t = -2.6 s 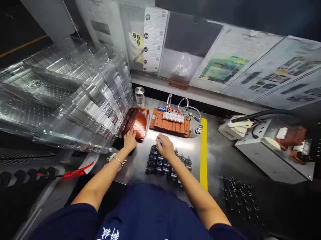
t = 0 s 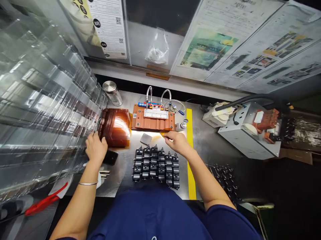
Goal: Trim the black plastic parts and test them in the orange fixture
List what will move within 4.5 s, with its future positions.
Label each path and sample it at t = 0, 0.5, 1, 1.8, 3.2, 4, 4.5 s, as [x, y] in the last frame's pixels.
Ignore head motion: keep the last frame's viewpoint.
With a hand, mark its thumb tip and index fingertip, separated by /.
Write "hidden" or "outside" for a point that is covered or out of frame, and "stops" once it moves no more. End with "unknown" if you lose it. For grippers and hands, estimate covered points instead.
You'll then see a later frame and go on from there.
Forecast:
black plastic part: [176, 171] [176, 171] [176, 171] [176, 171] [158, 118] [158, 116] [156, 141]
amber film strip: [161, 135] [159, 122] [157, 115] [156, 115] hidden hidden hidden
left hand: [107, 137]/[103, 132] [148, 118]/[148, 122] [146, 116]/[144, 117] [146, 116]/[143, 117] [152, 121]/[153, 119] [146, 115]/[143, 113] [142, 147]/[148, 141]
right hand: [166, 138]/[162, 138] [171, 122]/[172, 122] [168, 119]/[169, 120] [168, 119]/[170, 121] [179, 115]/[180, 113] [174, 113]/[173, 112] [168, 143]/[164, 138]

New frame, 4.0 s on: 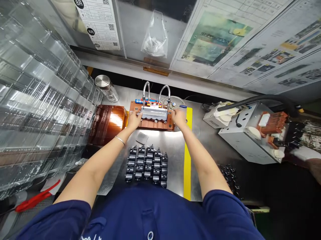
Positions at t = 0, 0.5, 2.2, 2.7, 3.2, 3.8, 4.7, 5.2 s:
black plastic part: [154, 115] [151, 142] hidden hidden hidden hidden hidden hidden
amber film strip: hidden hidden hidden hidden [101, 136] [98, 143] [124, 138] [146, 140]
left hand: [142, 113]/[139, 111] [135, 149]/[141, 143] [38, 164]/[33, 152] [92, 150]/[93, 153] [101, 152]/[102, 143] [97, 149]/[100, 151] [99, 145]/[99, 144] [112, 132]/[110, 126]
right hand: [172, 112]/[171, 111] [163, 145]/[160, 139] unknown

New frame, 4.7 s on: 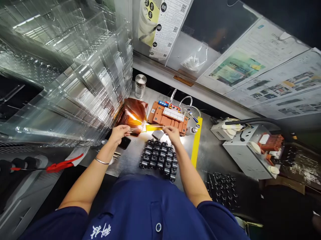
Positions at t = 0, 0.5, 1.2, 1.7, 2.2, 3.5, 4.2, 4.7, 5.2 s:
black plastic part: [174, 165] [174, 165] [174, 165] [174, 165] [174, 165] [172, 122] [174, 119] [171, 134] [151, 126]
amber film strip: [152, 127] [172, 132] [175, 117] [175, 115] [174, 115] [175, 115] hidden hidden hidden
left hand: [131, 129]/[129, 128] [143, 121]/[141, 116] [165, 113]/[164, 114] [166, 113]/[163, 112] [165, 113]/[163, 112] [168, 122]/[170, 121] [169, 117]/[168, 114] [161, 135]/[165, 130] [138, 141]/[147, 135]
right hand: [162, 129]/[162, 130] [178, 133]/[175, 134] [183, 122]/[184, 123] [184, 121]/[185, 123] [183, 121]/[185, 123] [175, 125]/[174, 121] [193, 118]/[194, 116] [185, 139]/[182, 133] [164, 154]/[159, 144]

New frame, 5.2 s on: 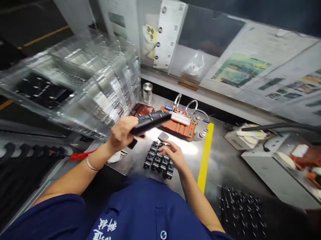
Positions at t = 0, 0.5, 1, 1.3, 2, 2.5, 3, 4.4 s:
black plastic part: [149, 123] [63, 71] [70, 77] [70, 77] hidden hidden hidden hidden
amber film strip: hidden hidden [141, 122] [139, 123] [144, 141] [150, 139] [151, 140] [151, 147]
left hand: [133, 130]/[139, 124] [81, 85]/[72, 70] [127, 125]/[127, 129] [136, 128]/[136, 127] [148, 138]/[148, 142] [153, 140]/[154, 143] [154, 141]/[154, 144] [152, 144]/[152, 148]
right hand: [161, 149]/[158, 142] [141, 134]/[143, 125] [142, 132]/[141, 130] [138, 135]/[139, 131] [147, 138]/[147, 140] [155, 139]/[153, 142] [156, 140]/[153, 143] [154, 144]/[152, 143]

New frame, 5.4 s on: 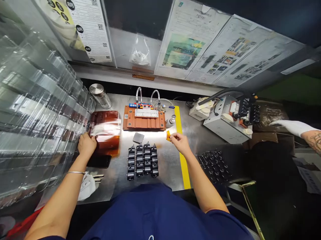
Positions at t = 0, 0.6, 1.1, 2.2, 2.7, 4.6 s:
black plastic part: [154, 161] [154, 161] [154, 161] [154, 161] [154, 161] [147, 121]
amber film strip: [169, 135] [161, 134] [152, 124] [147, 115] [147, 114] hidden
left hand: [94, 135]/[89, 132] [175, 108]/[175, 109] [160, 114]/[158, 120] [138, 115]/[135, 115] [137, 117]/[134, 117] [140, 123]/[134, 119]
right hand: [171, 137]/[170, 138] [167, 133]/[164, 134] [163, 119]/[162, 120] [158, 117]/[159, 118] [160, 119]/[162, 122] [157, 124]/[158, 117]

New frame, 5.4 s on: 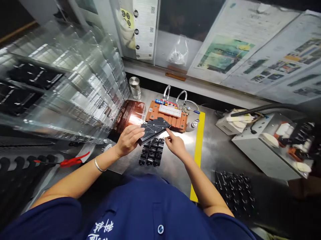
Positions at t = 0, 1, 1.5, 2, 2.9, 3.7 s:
black plastic part: [153, 130] [88, 55] stops
amber film strip: hidden [132, 127] [133, 123] [132, 126] [164, 123] [167, 126]
left hand: [138, 137]/[145, 135] [124, 128]/[117, 123] [128, 129]/[128, 129] [129, 133]/[133, 132] [127, 126]/[126, 127] [124, 124]/[123, 124]
right hand: [164, 141]/[162, 132] [191, 113]/[194, 114] [133, 133]/[132, 130] [129, 133]/[130, 132] [170, 124]/[170, 126] [181, 127]/[181, 129]

